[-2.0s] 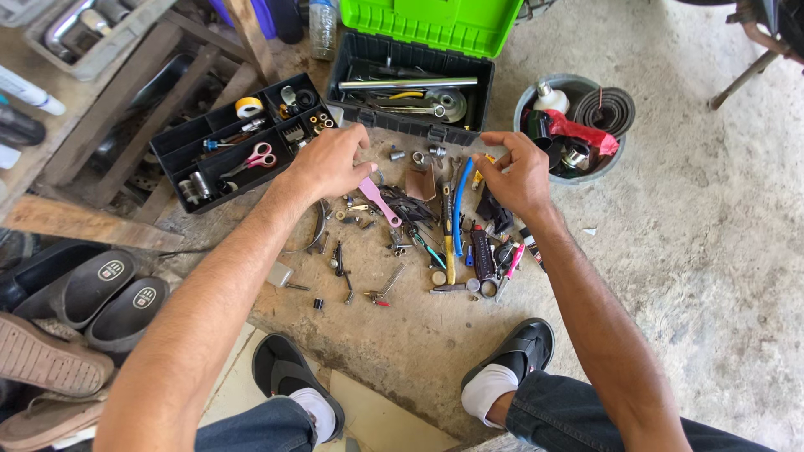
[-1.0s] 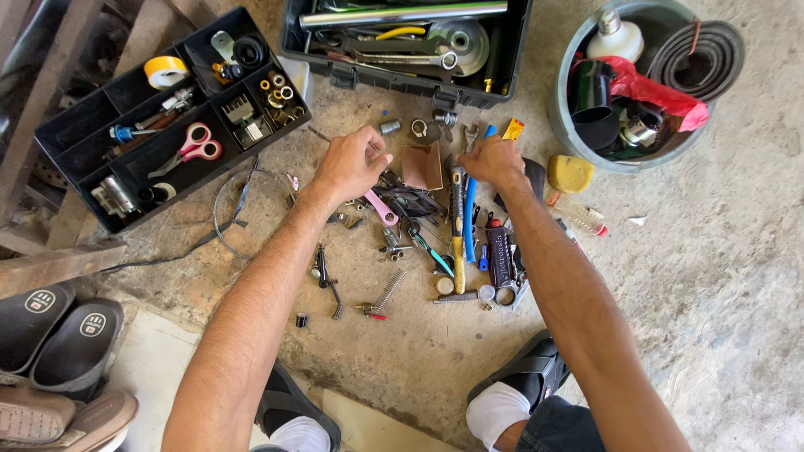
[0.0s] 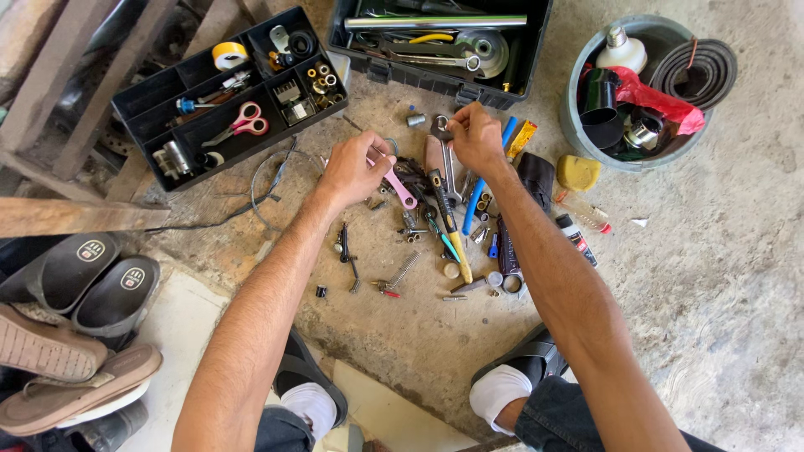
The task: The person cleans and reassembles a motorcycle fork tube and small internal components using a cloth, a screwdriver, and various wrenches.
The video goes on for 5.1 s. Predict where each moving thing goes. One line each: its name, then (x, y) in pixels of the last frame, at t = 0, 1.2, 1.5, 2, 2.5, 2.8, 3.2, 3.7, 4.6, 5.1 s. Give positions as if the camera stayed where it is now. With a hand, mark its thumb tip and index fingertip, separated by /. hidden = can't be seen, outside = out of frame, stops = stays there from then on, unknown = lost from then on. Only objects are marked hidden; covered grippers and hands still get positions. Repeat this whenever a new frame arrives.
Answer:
large silver open-end wrench: (448, 164) (473, 285) (489, 280) (413, 211) (393, 190) (391, 182) (384, 203) (424, 236) (369, 249) (411, 301)
small brush with teal and black handle: (441, 234) hidden hidden hidden (459, 229) (458, 234) (483, 190) (525, 348) (457, 404) (505, 427)
left hand: (390, 162)/(385, 155) (460, 278)/(488, 274) (475, 279)/(487, 262) (412, 213)/(415, 201) (390, 192)/(396, 173) (386, 185)/(388, 162) (369, 201)/(375, 166) (409, 233)/(430, 193) (334, 196)/(354, 174) (380, 235)/(398, 236)
right hand: (452, 124)/(458, 122) (589, 199)/(566, 189) (589, 203)/(566, 185) (496, 176)/(491, 171) (444, 237)/(447, 222) (452, 225)/(457, 215) (490, 178)/(483, 168) (518, 242)/(497, 223) (460, 299)/(457, 286) (497, 280)/(499, 265)

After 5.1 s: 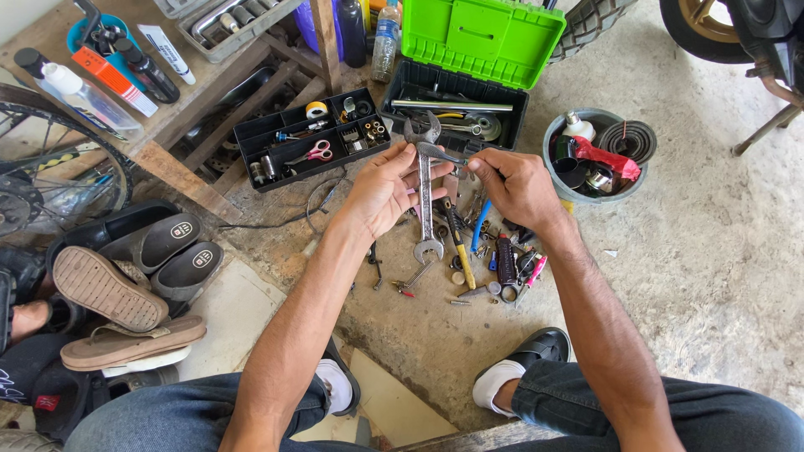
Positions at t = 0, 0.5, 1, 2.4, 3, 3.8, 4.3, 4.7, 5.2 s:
large silver open-end wrench: (425, 187) (408, 171) (428, 194) (466, 146) (447, 121) (434, 128) stops
small brush with teal and black handle: (469, 164) (457, 212) (474, 149) (551, 149) (469, 158) (491, 136) (439, 180) (502, 137) (429, 190)
left hand: (411, 148)/(420, 149) (389, 133)/(402, 131) (413, 153)/(428, 151) (446, 172)/(437, 182) (424, 150)/(409, 148) (415, 151)/(402, 146) (404, 155)/(395, 142) (400, 149)/(392, 142) (401, 157)/(396, 145)
right hand: (471, 167)/(473, 167) (462, 211)/(460, 210) (476, 153)/(474, 156) (566, 106)/(529, 108) (466, 164)/(454, 181) (492, 144)/(482, 166) (439, 186)/(441, 202) (499, 144)/(494, 164) (431, 194)/(436, 210)

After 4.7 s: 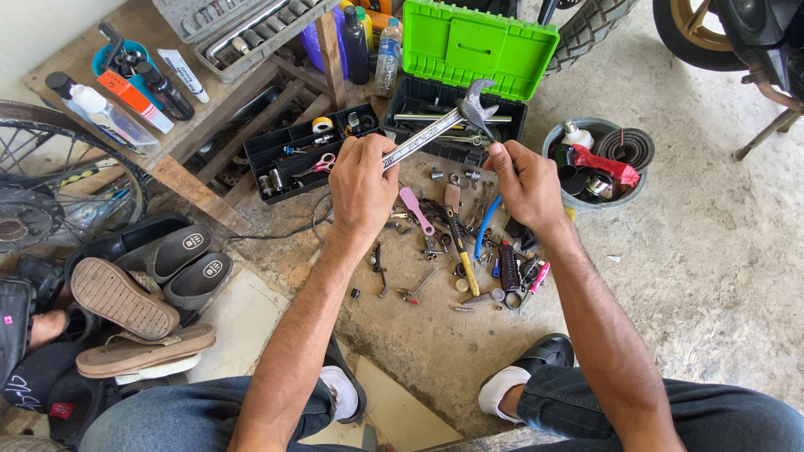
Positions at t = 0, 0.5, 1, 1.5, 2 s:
large silver open-end wrench: (425, 137) (429, 140) (437, 146) (443, 186) (437, 209)
small brush with teal and black handle: (495, 142) (425, 194) (520, 147) (507, 214) (484, 269)
left hand: (396, 155)/(388, 149) (397, 163)/(391, 151) (406, 164)/(400, 158) (436, 192)/(420, 199) (431, 219)/(420, 220)
right hand: (491, 148)/(488, 168) (426, 198)/(432, 214) (517, 149)/(512, 171) (504, 210)/(505, 209) (485, 245)/(494, 242)

